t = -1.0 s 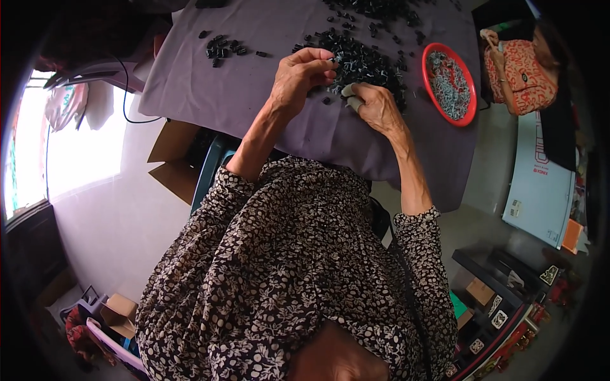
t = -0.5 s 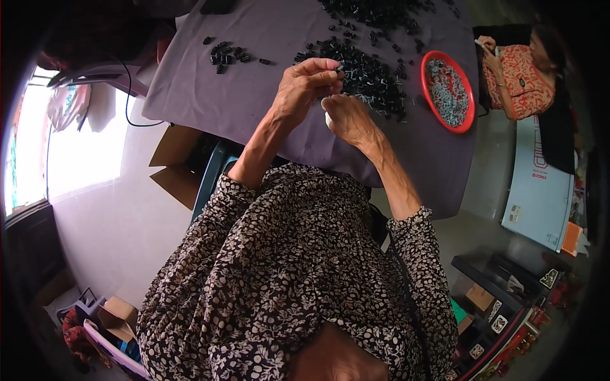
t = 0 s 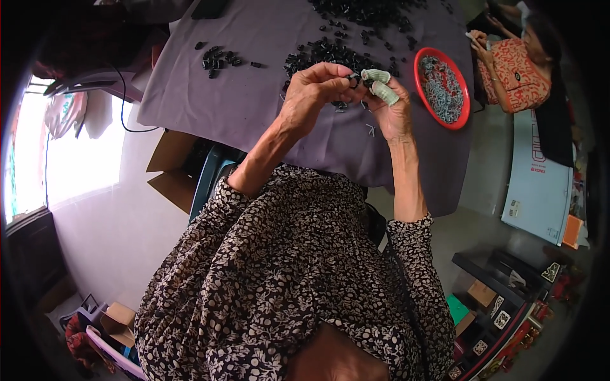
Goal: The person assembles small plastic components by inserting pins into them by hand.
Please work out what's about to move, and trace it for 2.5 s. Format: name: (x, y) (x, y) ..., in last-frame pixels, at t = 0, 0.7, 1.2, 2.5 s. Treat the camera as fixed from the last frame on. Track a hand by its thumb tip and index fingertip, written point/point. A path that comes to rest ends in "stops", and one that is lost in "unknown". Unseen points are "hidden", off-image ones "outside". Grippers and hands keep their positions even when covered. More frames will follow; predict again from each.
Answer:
small black plastic component: (368, 83) (372, 76) (371, 73) (389, 78)
small gray pin: (354, 78) (365, 73) (368, 70) (378, 80)
left hand: (345, 78)/(348, 73) (361, 77)/(364, 72) (364, 73)/(364, 68) (374, 85)/(376, 77)
right hand: (376, 84)/(369, 73) (381, 80)/(375, 69) (379, 80)/(378, 70) (393, 79)/(388, 67)

